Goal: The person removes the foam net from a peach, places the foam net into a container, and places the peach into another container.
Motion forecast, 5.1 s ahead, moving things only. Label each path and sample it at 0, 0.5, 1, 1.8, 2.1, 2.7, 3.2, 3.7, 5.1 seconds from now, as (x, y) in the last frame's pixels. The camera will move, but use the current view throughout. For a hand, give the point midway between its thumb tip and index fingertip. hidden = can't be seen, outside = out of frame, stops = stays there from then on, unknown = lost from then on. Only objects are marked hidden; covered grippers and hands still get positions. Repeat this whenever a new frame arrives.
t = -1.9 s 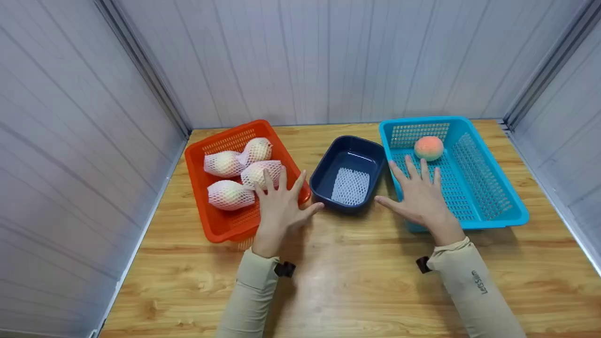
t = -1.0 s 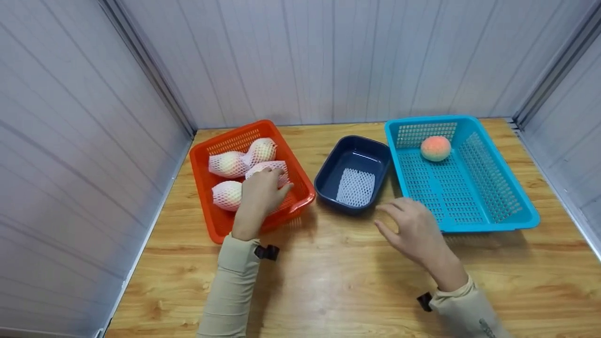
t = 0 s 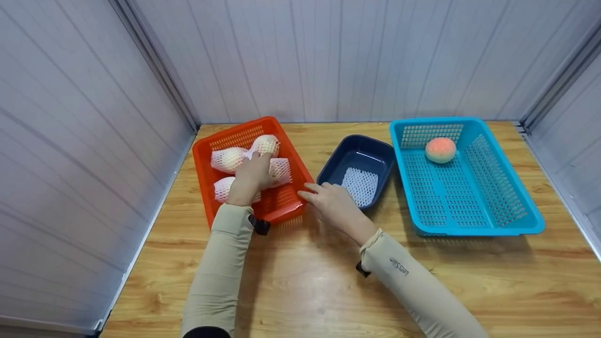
pink and yellow peach: (268, 172) (269, 172) (268, 172) (267, 171) (267, 170) (272, 163) (287, 161) (300, 165) (354, 231)
white foam net: (278, 171) (280, 171) (280, 171) (278, 169) (278, 169) (283, 161) (298, 159) (309, 165) (361, 231)
left hand: (273, 167) (273, 166) (274, 172) (271, 174) (270, 174) (276, 163) (287, 161) (299, 165) (351, 227)
right hand: (300, 196) (301, 198) (301, 200) (300, 199) (301, 199) (300, 201) (316, 210) (337, 220) (388, 238)

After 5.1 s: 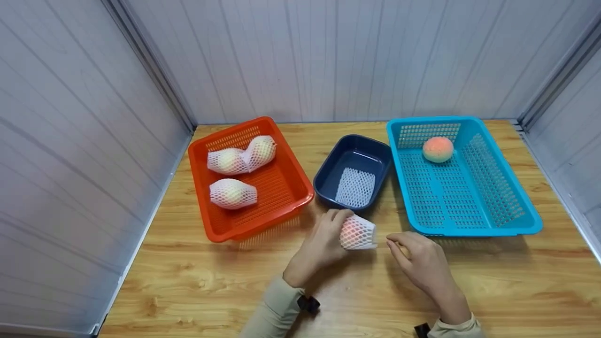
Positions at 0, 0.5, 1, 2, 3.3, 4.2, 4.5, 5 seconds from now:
pink and yellow peach: (350, 233) (351, 234) (341, 238) (341, 238) (354, 237) (366, 237) (377, 240) (401, 232)
white foam net: (357, 234) (357, 235) (347, 240) (347, 239) (358, 238) stops
left hand: (348, 228) (350, 232) (343, 236) (340, 238) (339, 226) stops
right hand: (385, 239) (384, 239) (382, 242) (363, 242) (360, 243) (371, 242) (380, 242) (404, 236)

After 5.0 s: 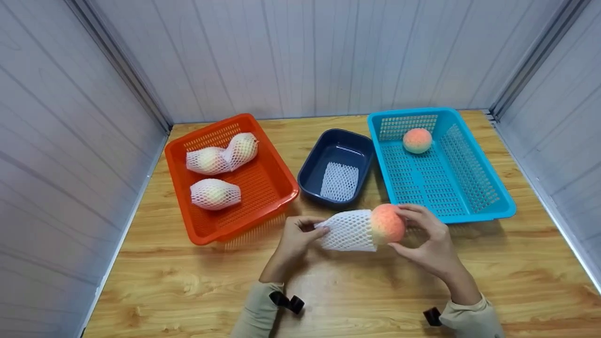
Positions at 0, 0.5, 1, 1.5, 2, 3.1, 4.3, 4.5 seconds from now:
pink and yellow peach: (387, 223) (395, 207) (408, 162) (405, 140) (402, 128) (392, 138) stops
right hand: (390, 227) (397, 210) (407, 164) (402, 139) (399, 126) (391, 136) (385, 137) (384, 137)

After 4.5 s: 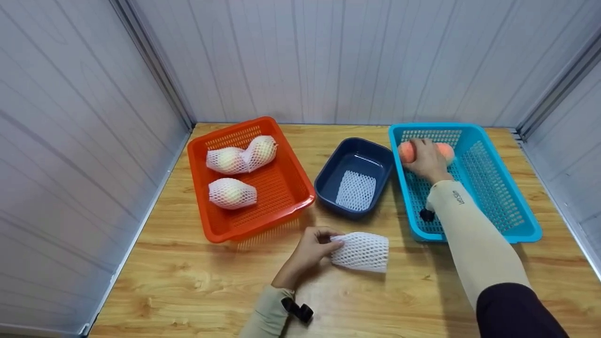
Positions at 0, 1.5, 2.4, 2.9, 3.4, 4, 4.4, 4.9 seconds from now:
white foam net: (361, 252) (359, 238) (364, 186) (360, 176) (362, 177) (360, 184) stops
left hand: (341, 238) (334, 228) (345, 191) (349, 182) (359, 187) (375, 201) (372, 198) (365, 205)
right hand: (404, 149) (401, 178) (406, 205) (403, 213) (401, 219) (397, 218) (396, 215) (388, 214)

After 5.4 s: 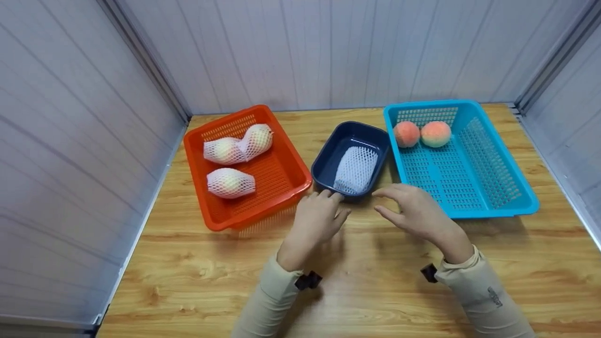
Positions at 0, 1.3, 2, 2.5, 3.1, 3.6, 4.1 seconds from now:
pale peach in white foam net: (230, 183) (230, 183) (230, 183) (234, 184) (238, 175) (253, 155) (279, 145)
left hand: (341, 204) (254, 162) (246, 167) (236, 183) (233, 171) (253, 153) (275, 146)
right hand: (371, 201) (294, 191) (294, 191) (292, 192) (293, 193) (304, 196) (324, 207)

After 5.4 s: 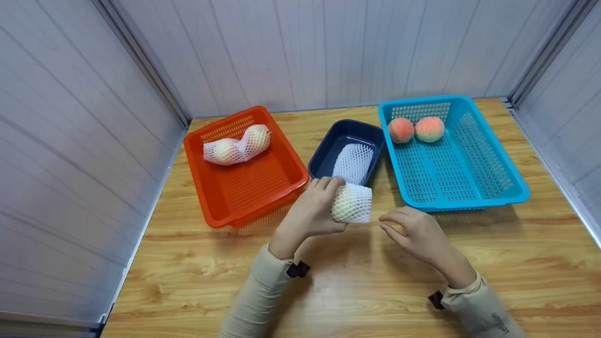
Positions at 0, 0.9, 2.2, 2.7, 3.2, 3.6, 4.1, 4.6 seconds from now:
pale peach in white foam net: (348, 203) (352, 216) (340, 220) (339, 220) (344, 223) (350, 227) (346, 222) (347, 216)
left hand: (341, 202) (346, 216) (311, 218) (319, 216) (331, 218) (342, 221) (339, 218) (337, 212)

